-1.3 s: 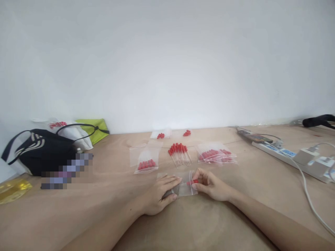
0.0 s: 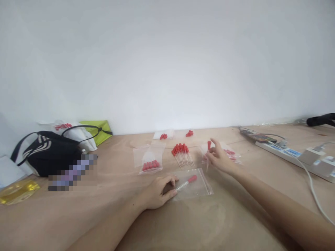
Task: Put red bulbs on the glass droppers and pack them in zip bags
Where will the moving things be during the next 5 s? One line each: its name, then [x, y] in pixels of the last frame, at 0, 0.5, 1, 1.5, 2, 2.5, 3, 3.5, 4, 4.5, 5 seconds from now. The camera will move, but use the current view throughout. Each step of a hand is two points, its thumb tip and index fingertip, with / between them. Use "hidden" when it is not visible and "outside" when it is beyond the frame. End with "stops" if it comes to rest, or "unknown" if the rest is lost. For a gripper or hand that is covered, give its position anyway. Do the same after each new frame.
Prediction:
glass dropper with red bulb: [208, 153] [215, 166] [212, 169] [195, 180] [193, 183] [193, 183] [193, 183] [193, 183] [193, 183] hidden hidden
glass dropper with red bulb: hidden hidden hidden hidden hidden [188, 153] [194, 153] [222, 166] [210, 170] [196, 182] [193, 183]
left hand: [176, 192]/[176, 189] [177, 191]/[183, 187] [176, 192]/[183, 182] [178, 192]/[186, 181] [178, 192]/[186, 186] [178, 192]/[187, 186] [178, 193]/[187, 186] [179, 191]/[187, 185] [179, 192]/[186, 181] [179, 192]/[187, 181] [179, 192]/[187, 184]
right hand: [206, 153]/[208, 141] [214, 161]/[222, 159] [212, 165]/[217, 167] [201, 178]/[201, 178] [205, 165]/[206, 167] [189, 156]/[189, 157] [194, 153]/[192, 154] [219, 163]/[227, 155] [214, 166]/[218, 165] [201, 178]/[209, 188] [193, 153]/[195, 151]

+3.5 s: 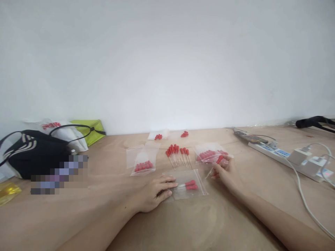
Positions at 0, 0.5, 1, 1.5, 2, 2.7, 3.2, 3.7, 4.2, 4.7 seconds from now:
glass dropper with red bulb: [215, 167] [203, 171] [189, 183] [186, 185] [186, 185] hidden hidden hidden hidden hidden
glass dropper with red bulb: [188, 156] [188, 156] [188, 156] [191, 155] [199, 150] [198, 174] [188, 180] [185, 180] [185, 180] hidden
glass dropper with red bulb: hidden hidden hidden hidden [185, 155] [185, 155] [185, 155] [183, 155] [214, 164] [211, 166]
right hand: [212, 164]/[220, 156] [207, 167]/[212, 166] [194, 179]/[202, 189] [188, 154]/[189, 152] [197, 147]/[199, 137] [203, 169]/[207, 170] [197, 175]/[198, 185] [180, 152]/[182, 156] [213, 160]/[219, 151] [211, 161]/[217, 161]

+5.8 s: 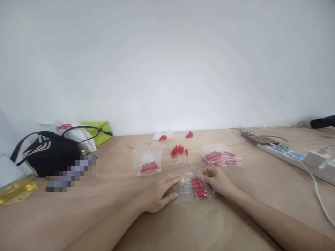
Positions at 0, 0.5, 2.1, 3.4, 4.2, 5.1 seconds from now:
clear zip bag: [194, 186] [194, 188] [151, 162] stops
clear zip bag: hidden hidden hidden [180, 194] [189, 192] [188, 189]
glass dropper with red bulb: [188, 157] [188, 157] [188, 157] [189, 153] [219, 170] [200, 185]
left hand: [176, 196]/[183, 180] [175, 197]/[185, 188] unknown
right hand: [198, 176]/[200, 178] [197, 178]/[205, 182] [199, 198]/[198, 197] [187, 153]/[187, 151] [219, 164]/[222, 161] [202, 188]/[207, 184]

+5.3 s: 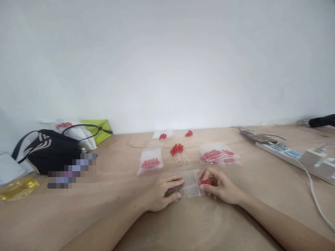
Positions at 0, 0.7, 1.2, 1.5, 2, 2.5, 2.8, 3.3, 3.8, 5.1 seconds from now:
clear zip bag: [187, 185] [191, 182] [194, 184] [193, 184] [195, 184] [193, 183] [193, 182] [193, 183] [191, 180] [194, 183]
glass dropper with red bulb: [198, 183] [196, 184] [192, 187] stops
glass dropper with red bulb: hidden hidden hidden [183, 153] [192, 153] [206, 154] [217, 167] [216, 166] [202, 176] [191, 183]
glass dropper with red bulb: hidden hidden hidden hidden hidden [190, 154] [190, 154] [190, 154] [190, 154] [201, 150]
left hand: [180, 197]/[185, 183] [177, 195]/[183, 183] [178, 195]/[184, 185] [177, 196]/[183, 186] [177, 195]/[183, 186] [177, 194]/[183, 184] [176, 191]/[182, 184] [176, 193]/[183, 184] stops
right hand: [201, 188]/[206, 184] [206, 186]/[200, 184] [204, 168]/[205, 171] [183, 154]/[184, 155] [186, 157]/[186, 159] [207, 161]/[204, 156] [215, 171]/[217, 155] [213, 162]/[223, 159] [204, 178]/[210, 175] [200, 148]/[200, 140]

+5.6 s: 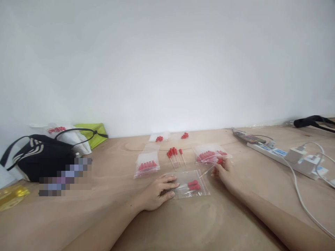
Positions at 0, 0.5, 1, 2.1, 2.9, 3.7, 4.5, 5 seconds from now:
glass dropper with red bulb: [214, 166] [215, 167] [199, 174] [188, 182] [188, 182] hidden hidden hidden
glass dropper with red bulb: [182, 156] [182, 156] [182, 156] [182, 156] [218, 162] [198, 172] [187, 178] hidden
right hand: [214, 165]/[217, 158] [214, 164]/[218, 159] [202, 171]/[204, 172] [191, 158]/[191, 158] [216, 159]/[222, 151] [201, 171]/[205, 171] [198, 173]/[199, 176] [178, 156]/[180, 155]

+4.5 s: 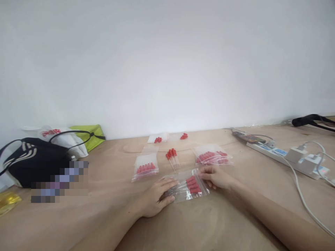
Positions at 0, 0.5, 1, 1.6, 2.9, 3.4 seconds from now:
glass dropper with red bulb: hidden [176, 157] [192, 159] [216, 162] hidden [187, 179]
right hand: [198, 174]/[199, 178] [177, 157]/[179, 156] unknown

